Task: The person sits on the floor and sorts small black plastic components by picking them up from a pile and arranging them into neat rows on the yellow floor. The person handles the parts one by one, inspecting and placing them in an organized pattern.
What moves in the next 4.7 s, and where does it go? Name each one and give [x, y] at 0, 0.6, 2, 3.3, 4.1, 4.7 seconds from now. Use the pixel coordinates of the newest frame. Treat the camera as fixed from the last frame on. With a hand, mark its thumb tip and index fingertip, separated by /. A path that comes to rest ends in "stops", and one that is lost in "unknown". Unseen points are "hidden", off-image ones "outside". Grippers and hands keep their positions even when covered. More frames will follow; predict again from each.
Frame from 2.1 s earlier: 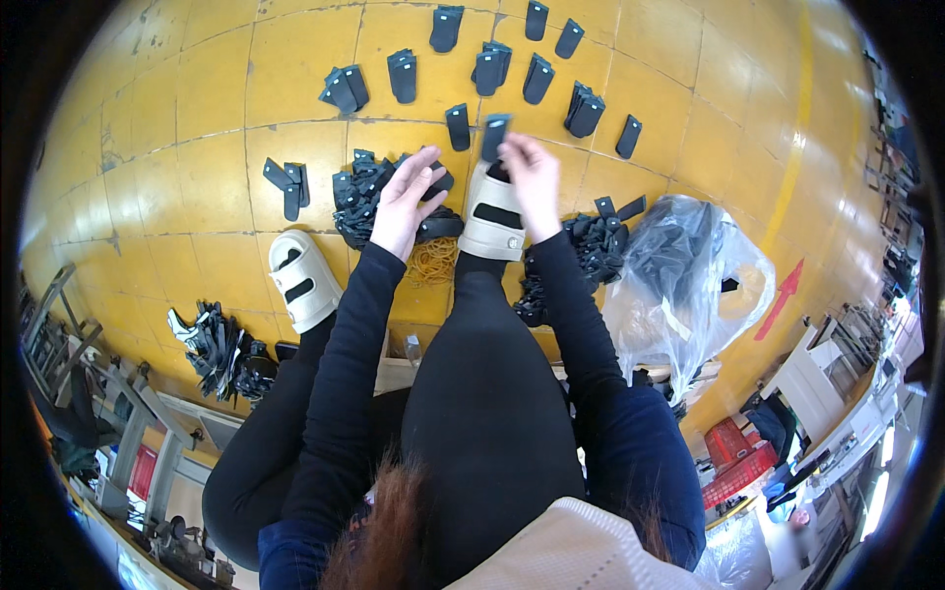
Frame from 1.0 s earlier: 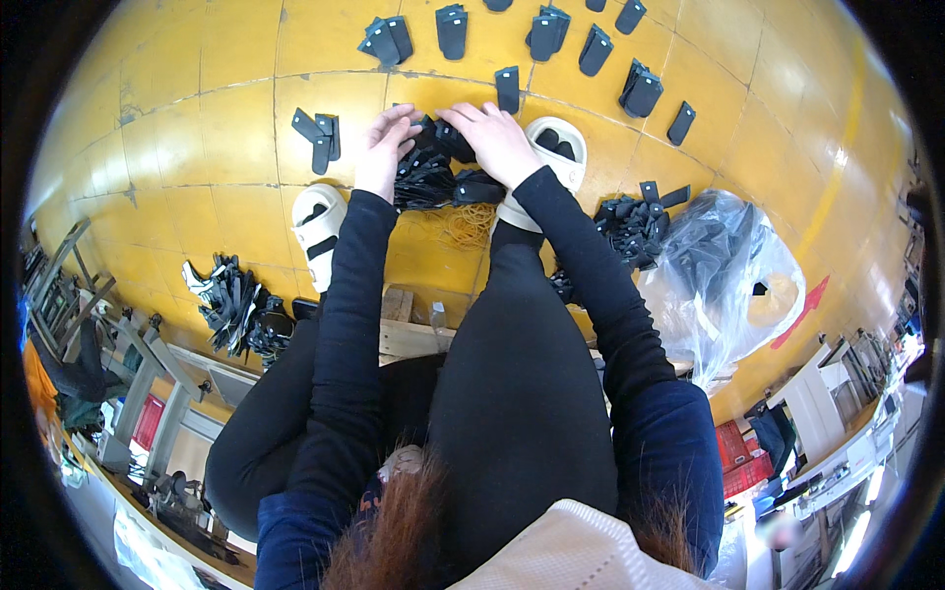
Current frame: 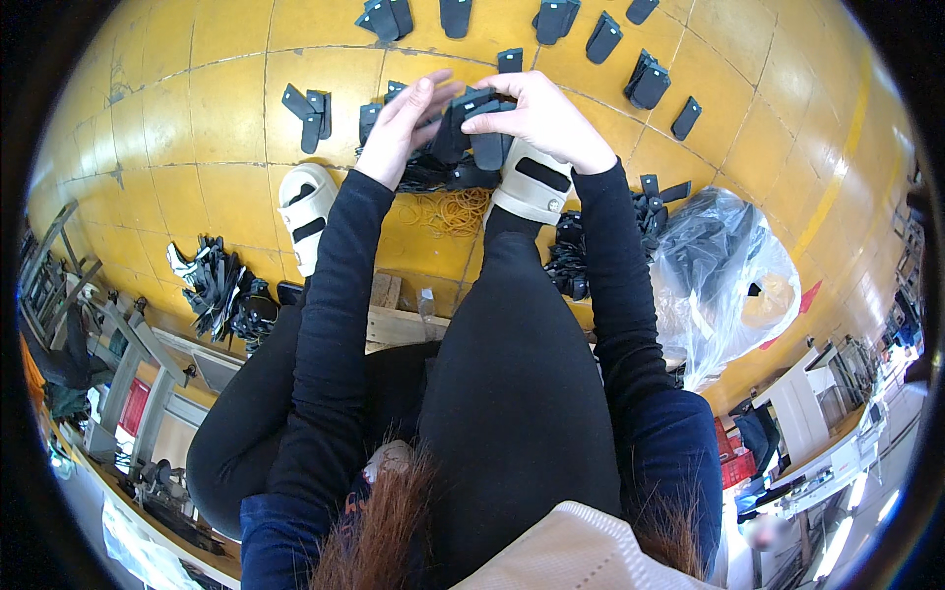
bunch of black tab pieces: [472, 127] [453, 106] [432, 99] [480, 114] [479, 112] [463, 114]
black tab piece: hidden hidden hidden [621, 68] [613, 53] [606, 39]
left hand: [422, 80]/[448, 78] [467, 119]/[468, 91] [450, 124]/[444, 81] [489, 141]/[483, 103] [493, 141]/[488, 103] [483, 147]/[483, 113]
right hand: [472, 130]/[466, 110] [479, 67]/[475, 52] [442, 5]/outside [636, 73]/[644, 61] [577, 15]/[587, 1] [468, 132]/[467, 114]

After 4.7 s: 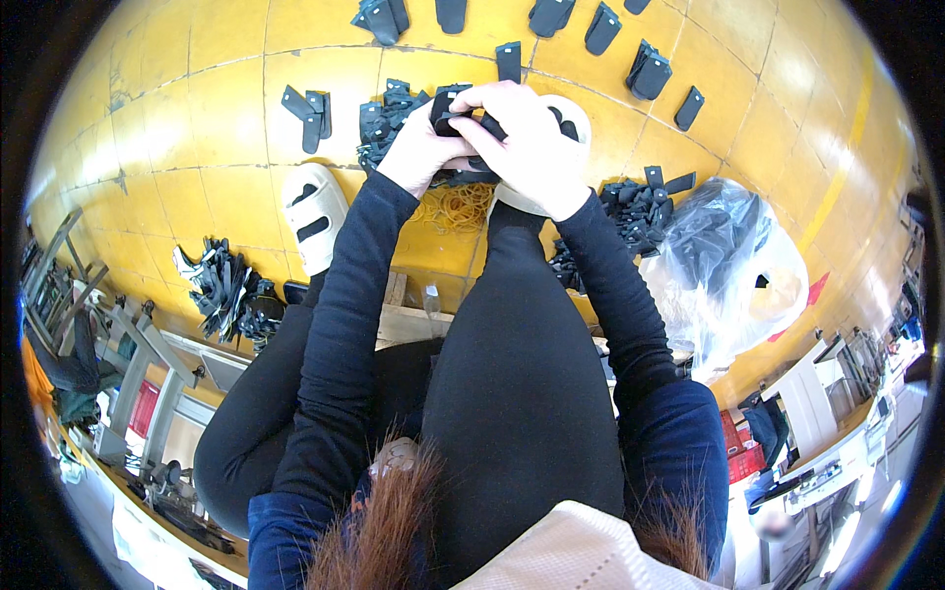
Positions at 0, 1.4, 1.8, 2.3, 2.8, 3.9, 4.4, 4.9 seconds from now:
bunch of black tab pieces: [455, 112] [463, 117] [463, 116] [460, 115] [465, 117] [432, 108] [425, 103] [437, 102]
left hand: [482, 143]/[481, 109] [479, 137]/[476, 103] [479, 139]/[476, 104] [478, 137]/[473, 104] [484, 138]/[480, 103] [453, 127]/[445, 95] [448, 119]/[439, 85] [457, 105]/[448, 77]
right hand: [465, 128]/[463, 111] [476, 15]/outside [464, 13]/outside [469, 24]/[468, 10] [468, 7]/outside [460, 16]/outside [462, 20]/[463, 13] [494, 97]/[488, 80]

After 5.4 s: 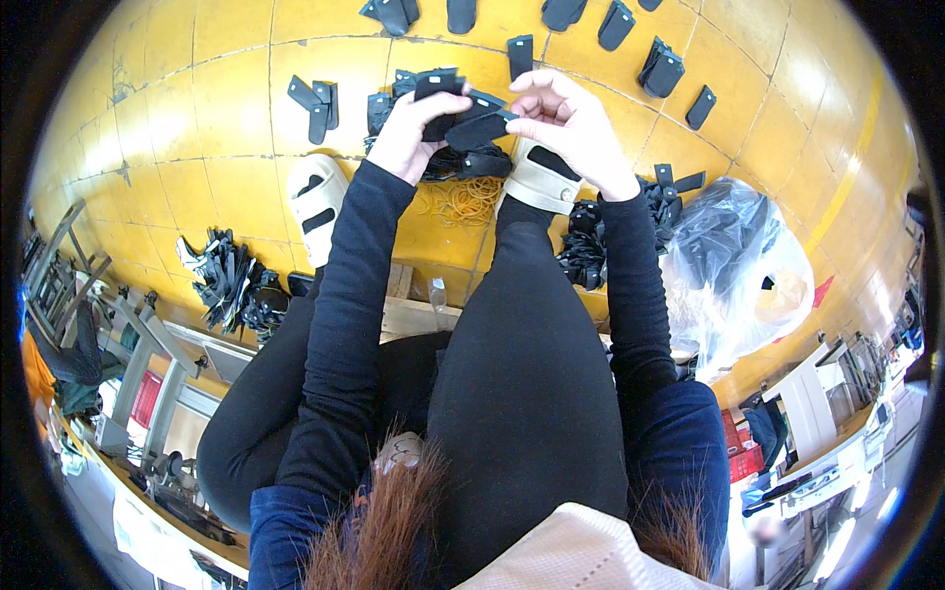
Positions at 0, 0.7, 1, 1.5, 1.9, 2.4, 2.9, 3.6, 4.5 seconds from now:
bunch of black tab pieces: [446, 103] [434, 91] [431, 98] [423, 84] [427, 90] [412, 94] [434, 87] [422, 83] hidden
black tab piece: [477, 131] [477, 164] stops
black tab piece: hidden [464, 106] [488, 79] [458, 11] [461, 9] [461, 9] [461, 9] [461, 9] hidden
black tab piece: hidden hidden hidden hidden [432, 81] [481, 64] [614, 18] [493, 17] hidden
left hand: [459, 99]/[463, 86] [459, 94]/[456, 83] [433, 64]/[455, 73] [401, 64]/[443, 60] [406, 59]/[458, 60] [390, 62]/[436, 65] [403, 62]/[449, 67] [421, 83]/[426, 68] [453, 95]/[453, 66]
right hand: [514, 126]/[509, 90] [503, 94]/[494, 78] [517, 68]/[511, 60] [480, 2]/outside [441, 80]/[439, 47] [488, 69]/[491, 52] [614, 12]/[624, 5] [519, 16]/[524, 3] [557, 56]/[549, 40]

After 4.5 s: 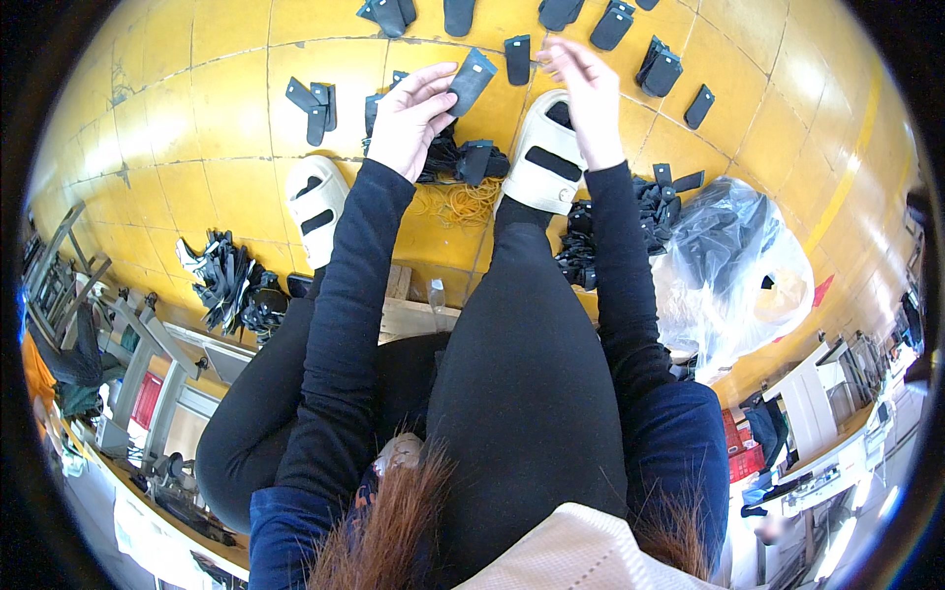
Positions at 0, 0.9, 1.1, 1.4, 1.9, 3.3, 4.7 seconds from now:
black tab piece: [470, 83] [660, 73] stops
bunch of black tab pieces: hidden hidden hidden [432, 112] [423, 120] [456, 111] [359, 175]
left hand: [450, 96]/[450, 68] [426, 84]/[431, 64] [423, 83]/[427, 68] [388, 89]/[390, 80] [395, 118]/[405, 117] [416, 79]/[429, 63] [342, 248]/[359, 128]
right hand: [553, 57]/[546, 40] [675, 73]/[682, 66] [683, 81]/[695, 74] [518, 93]/[515, 71] [435, 153]/[430, 125] [485, 104]/[488, 90] [424, 209]/[423, 178]

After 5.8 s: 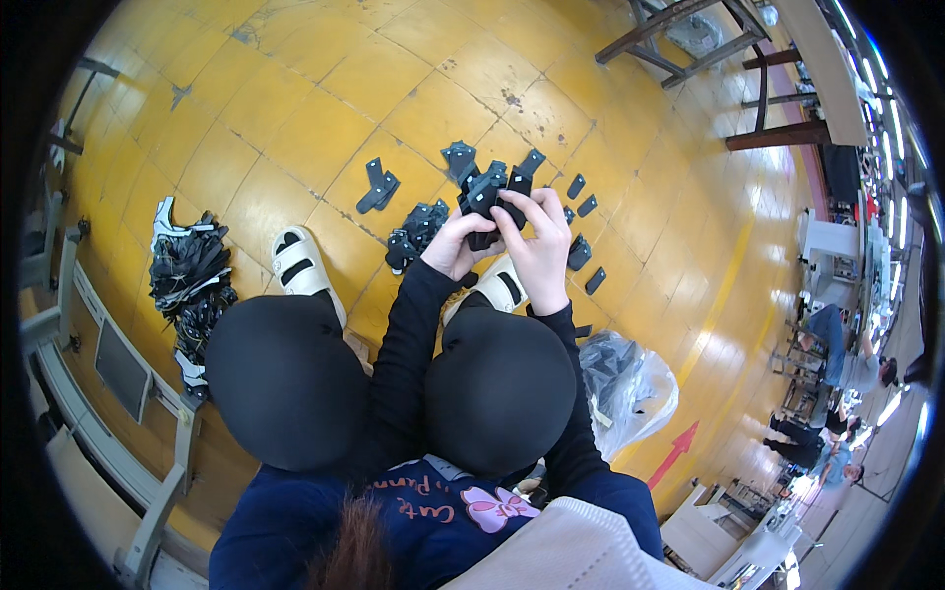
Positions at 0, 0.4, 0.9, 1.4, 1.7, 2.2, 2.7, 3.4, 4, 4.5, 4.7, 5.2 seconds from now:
bunch of black tab pieces: [490, 198] [474, 215] [485, 222] [472, 218] [482, 221] [458, 220] [428, 221] [430, 215] [450, 220] [449, 214] [432, 211] [442, 210]
black tab piece: hidden hidden [518, 238] [561, 267] [584, 257] stops
black tab piece: hidden hidden hidden hidden hidden [524, 203] [460, 163] stops
black tab piece: hidden hidden hidden hidden hidden hidden hidden hidden hidden [464, 222] [469, 223] [495, 183]
left hand: [489, 218]/[499, 197] [457, 201]/[481, 208] [493, 237]/[502, 218] [489, 230]/[497, 220] [483, 212]/[499, 214] [470, 218]/[470, 207] [443, 221]/[436, 212] [423, 198]/[442, 195] [455, 218]/[453, 211] [442, 206]/[454, 203] [431, 203]/[439, 199] [445, 209]/[446, 197]
right hand: [505, 213]/[513, 193] [481, 222]/[492, 217] [493, 265]/[508, 259] [546, 288]/[552, 287] [586, 263]/[591, 265] [521, 213]/[534, 196] [464, 178]/[462, 172] [455, 245]/[457, 234] [471, 231]/[476, 225] [473, 228]/[476, 222] [472, 227]/[475, 219] [506, 188]/[503, 187]

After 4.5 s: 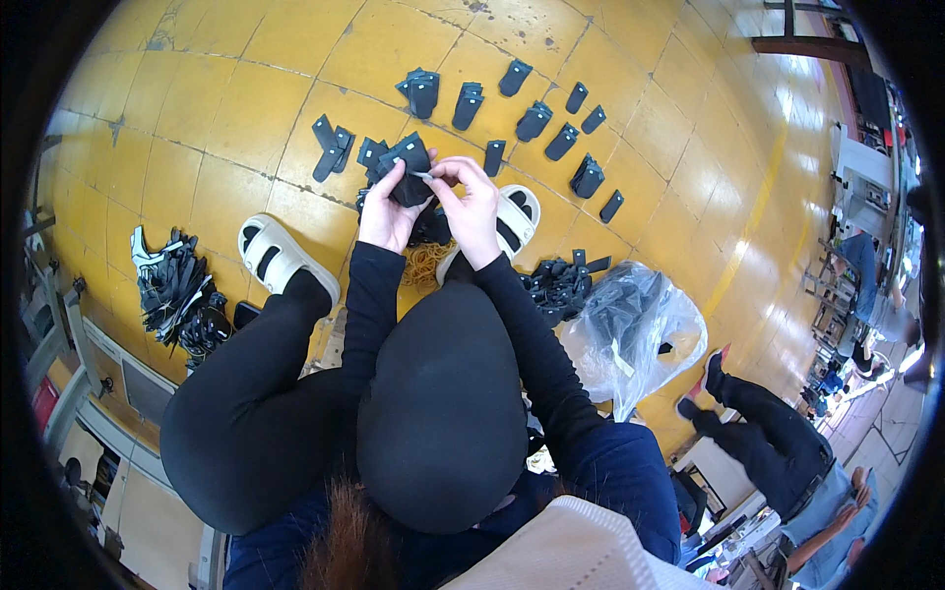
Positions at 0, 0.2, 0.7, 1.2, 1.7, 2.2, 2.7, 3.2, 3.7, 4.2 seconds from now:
bunch of black tab pieces: [405, 168] [387, 166] [395, 165] [385, 164] [397, 165] [386, 165] [391, 165] [391, 167] [412, 173] [406, 171]
black tab piece: [424, 176] [433, 173] [469, 107] [466, 112] [456, 104] [456, 104] hidden hidden hidden hidden
small stack of black tab pieces: hidden hidden hidden hidden [424, 155] [447, 146] [471, 113] stops
black tab piece: hidden hidden hidden hidden hidden hidden hidden [425, 158] [454, 167] [435, 175]
left hand: [395, 161]/[412, 150] [382, 160]/[394, 149] [398, 165]/[400, 147] [386, 166]/[389, 146] [399, 166]/[396, 152] [391, 166]/[388, 148] [397, 167]/[390, 154] [413, 173]/[403, 157] [422, 176]/[421, 164] [420, 170]/[420, 158]
right hand: [435, 181]/[438, 173] [437, 177]/[439, 166] [484, 111]/[481, 110] [465, 125]/[450, 116] [437, 154]/[439, 147] [452, 154]/[449, 142] [472, 123]/[475, 117] [439, 165]/[438, 155] [458, 179]/[457, 169] [451, 177]/[447, 170]

